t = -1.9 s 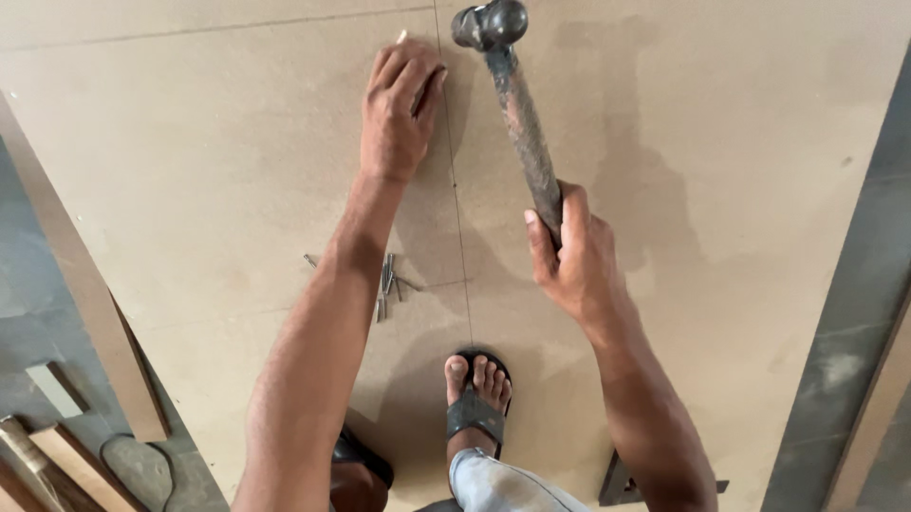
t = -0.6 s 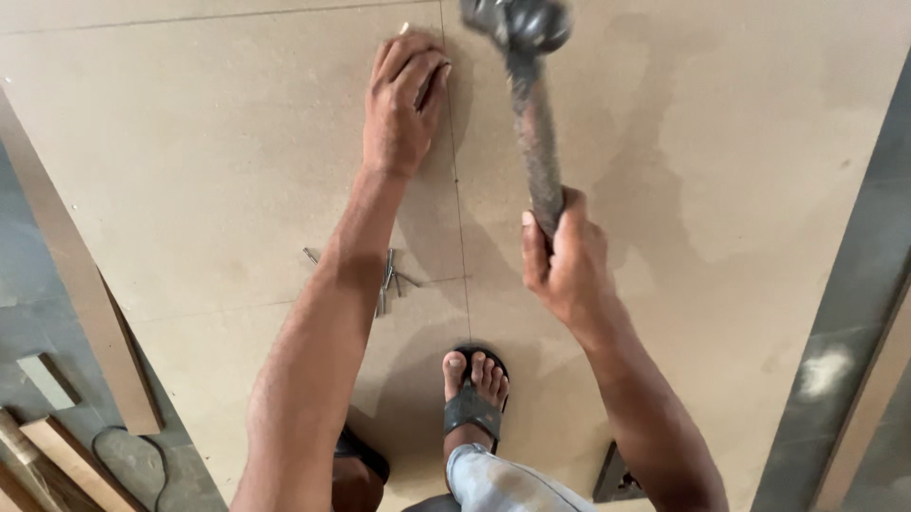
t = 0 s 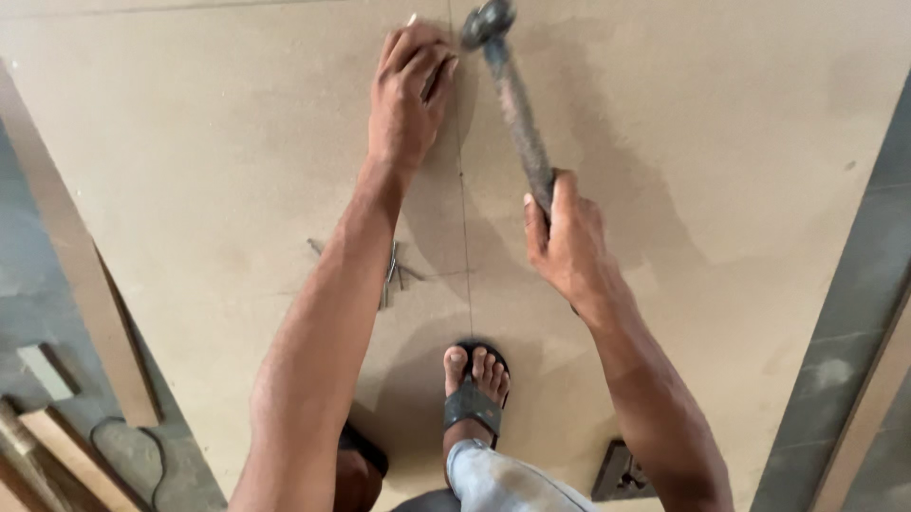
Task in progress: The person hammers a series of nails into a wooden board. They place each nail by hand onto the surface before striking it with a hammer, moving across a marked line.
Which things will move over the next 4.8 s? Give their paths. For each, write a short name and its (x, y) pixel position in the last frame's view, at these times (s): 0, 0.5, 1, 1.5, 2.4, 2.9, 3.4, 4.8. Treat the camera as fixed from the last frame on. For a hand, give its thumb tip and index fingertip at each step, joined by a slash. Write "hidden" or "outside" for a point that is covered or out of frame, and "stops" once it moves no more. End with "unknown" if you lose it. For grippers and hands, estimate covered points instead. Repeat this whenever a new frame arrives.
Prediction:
ball-peen hammer: (521, 125) (527, 111) (556, 113) (524, 117) (500, 129) (513, 118) (531, 128) (545, 150)
steel nail: (455, 53) (458, 102) stops
left hand: (453, 56)/(449, 49) (392, 121)/(388, 116) (390, 156)/(387, 152) (392, 184)/(389, 161) (398, 194)/(391, 159) (395, 193)/(390, 155) (398, 192)/(393, 156) (337, 187)/(339, 171)
right hand: (526, 193)/(545, 177) (528, 189)/(543, 178) (524, 189)/(542, 179) (523, 177)/(543, 163) (507, 186)/(529, 173) (522, 187)/(546, 165) (523, 195)/(539, 182) (527, 171)/(538, 173)

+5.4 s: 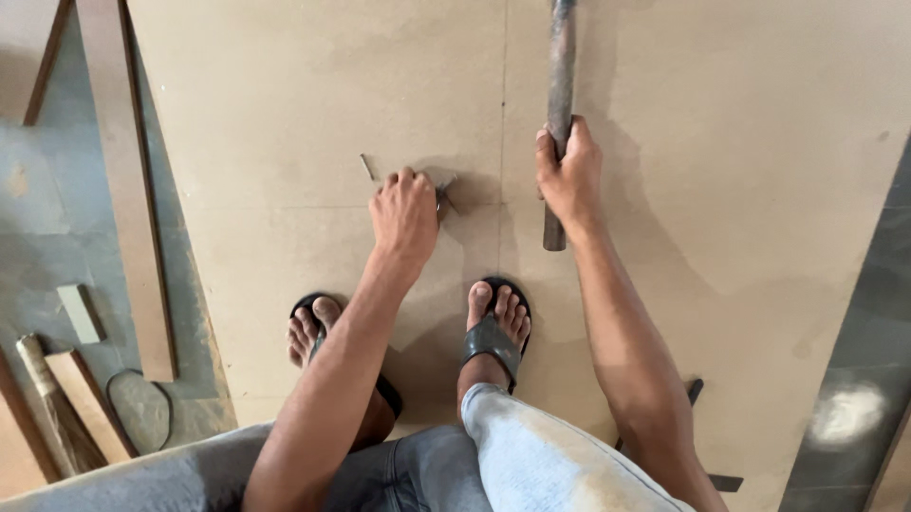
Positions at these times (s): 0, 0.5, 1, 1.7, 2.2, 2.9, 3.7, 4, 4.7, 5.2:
ball-peen hammer: (559, 107) (546, 85) (547, 91) (610, 114) (575, 166) (575, 29) (568, 22) (568, 22) (592, 2) (593, 5)
steel nail: hidden (437, 180) (424, 145) (395, 44) (376, 111) outside outside stops
left hand: (419, 198)/(421, 192) (435, 183)/(432, 170) (430, 145)/(424, 133) (391, 46)/(386, 33) (374, 109)/(370, 98) outside outside stops
right hand: (543, 129)/(553, 132) (544, 128)/(559, 115) (544, 129)/(562, 119) (642, 77)/(591, 146) (603, 133)/(559, 187) (571, 27)/(555, 54) (565, 22)/(549, 50) (564, 23)/(548, 50) (575, 34)/(585, 30) (574, 37)/(586, 33)

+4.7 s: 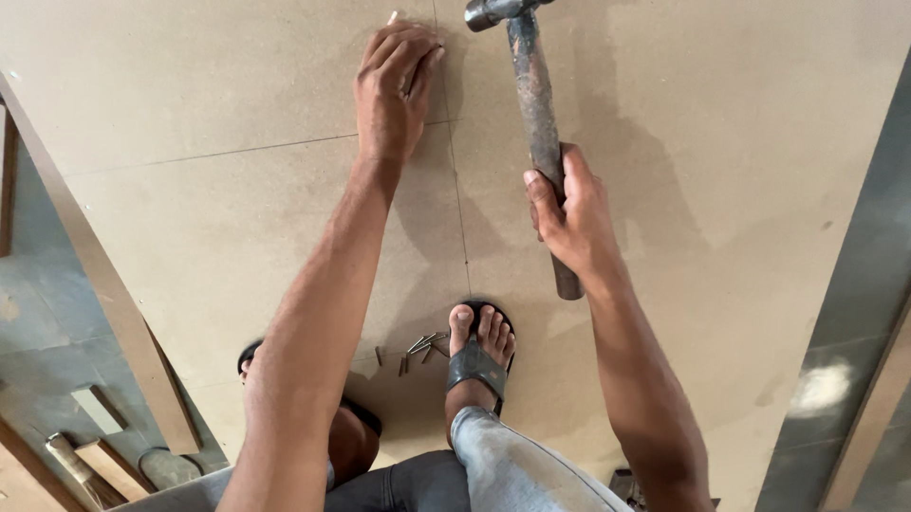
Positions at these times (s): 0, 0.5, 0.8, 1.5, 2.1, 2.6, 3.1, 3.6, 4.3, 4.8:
ball-peen hammer: (542, 139) (544, 143) (545, 142) (519, 126) (506, 135) (506, 123) (506, 118) (501, 121) (502, 118) (515, 96)
left hand: (437, 51)/(437, 39) (437, 49)/(436, 40) (438, 52)/(435, 43) (443, 58)/(439, 45) (439, 60)/(435, 51) (436, 57)/(432, 46) (402, 100)/(399, 92) (404, 128)/(402, 108) stops
right hand: (529, 173)/(539, 162) (528, 177)/(540, 166) (532, 174)/(544, 164) (526, 185)/(549, 162) (519, 179)/(538, 160) (509, 172)/(527, 153) (512, 164)/(531, 145) (509, 166)/(527, 147) (506, 164)/(524, 147) (517, 156)/(538, 135)

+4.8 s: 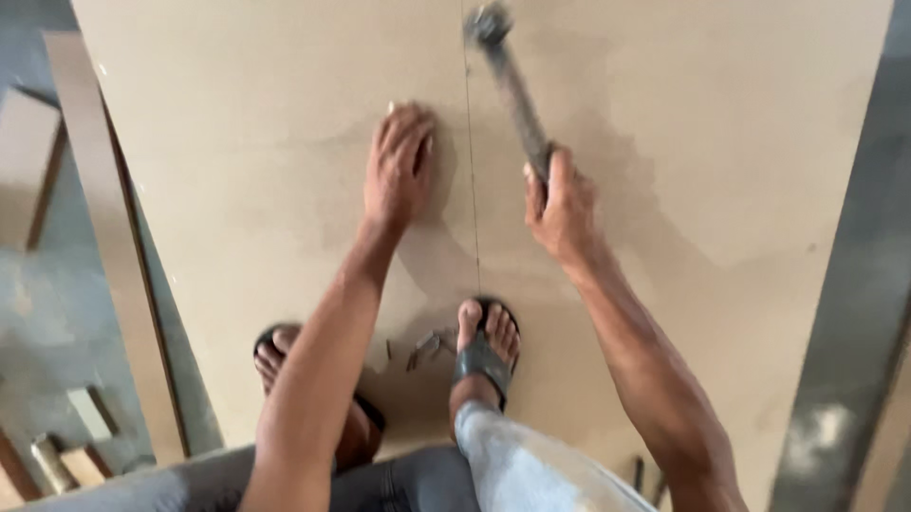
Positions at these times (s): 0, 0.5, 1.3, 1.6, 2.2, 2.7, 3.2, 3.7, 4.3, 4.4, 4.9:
ball-peen hammer: (524, 117) (551, 129) (523, 140) (522, 128) (534, 125) (534, 134) (557, 154) (554, 166) (546, 122) (544, 117) (547, 130)
steel nail: hidden hidden hidden hidden hidden hidden hidden hidden (458, 89) (453, 30) outside
left hand: (425, 141)/(426, 125) (426, 143)/(429, 126) (425, 146)/(427, 124) (422, 144)/(427, 122) (425, 147)/(428, 125) (425, 147)/(430, 125) (445, 271)/(451, 266) (439, 375)/(442, 361) (443, 101)/(449, 84) (442, 46)/(448, 32) outside
right hand: (525, 168)/(543, 150) (531, 180)/(548, 163) (534, 169)/(552, 157) (528, 166)/(546, 150) (535, 178)/(551, 164) (528, 181)/(544, 168) (537, 155)/(545, 158) (536, 158)/(541, 166) (528, 126)/(529, 140) (529, 123)/(532, 138) (532, 149)/(535, 161)

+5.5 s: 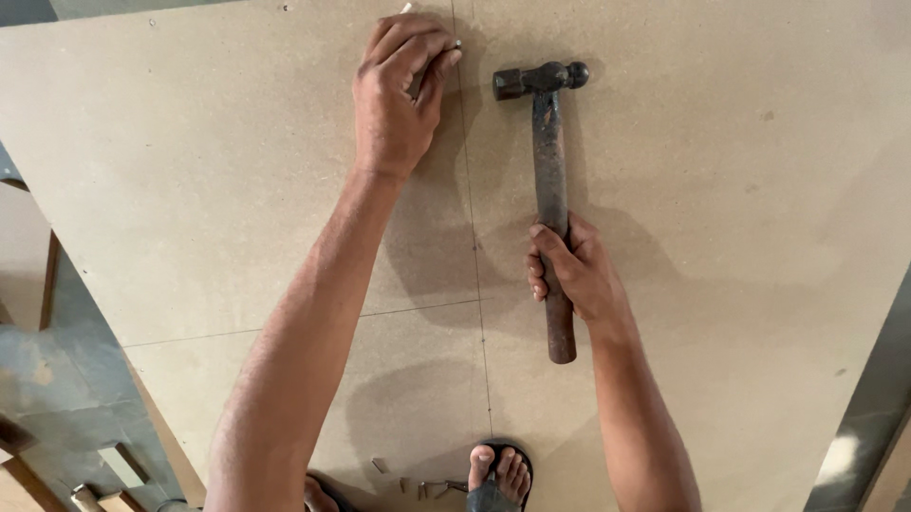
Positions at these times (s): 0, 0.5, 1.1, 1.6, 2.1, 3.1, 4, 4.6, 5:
ball-peen hammer: (551, 206) (552, 204) (551, 205) (532, 143) (533, 136) (591, 130) (516, 68) (511, 24) (486, 13)
steel nail: (457, 44) (457, 52) (451, 50) (457, 66) (451, 73) (441, 88) (424, 41) stops
left hand: (452, 51)/(450, 43) (454, 49)/(449, 40) (451, 48)/(449, 39) (456, 53)/(449, 42) (454, 53)/(447, 45) (444, 54)/(437, 45) (423, 171)/(420, 141) (432, 169)/(412, 111) (430, 152)/(410, 92)
right hand: (533, 226)/(535, 236) (535, 224)/(537, 233) (542, 232)/(536, 227) (538, 207)/(559, 190) (532, 192)/(553, 177) (560, 217)/(581, 203) (521, 131)/(550, 113) (514, 103)/(541, 84) (503, 78)/(533, 51)

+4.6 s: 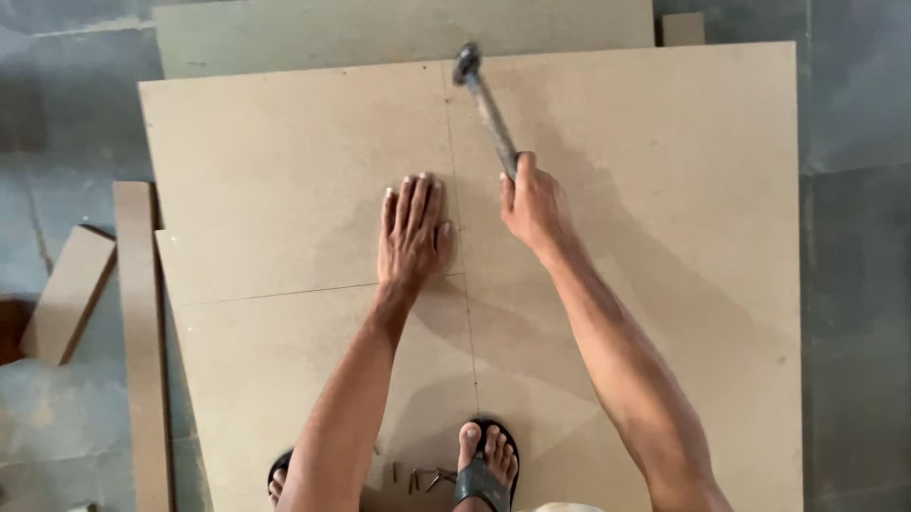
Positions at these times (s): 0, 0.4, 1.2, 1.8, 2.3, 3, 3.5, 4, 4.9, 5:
ball-peen hammer: (497, 131) (481, 126) (507, 135) (507, 173) (511, 196) (516, 229) (515, 221) (518, 221) (515, 207) (501, 206)
steel nail: hidden hidden hidden hidden hidden (433, 247) (447, 153) stops
left hand: (444, 221)/(433, 180) (444, 208)/(433, 168) (448, 219)/(439, 178) (449, 223)/(441, 183) (396, 447)/(407, 438) (428, 253)/(430, 239) (444, 157)/(443, 150) (446, 155)/(446, 152) (451, 160)/(450, 154) (450, 161)/(449, 154)
right hand: (500, 177)/(517, 166) (493, 164)/(511, 148) (500, 178)/(514, 165) (499, 188)/(518, 171) unknown

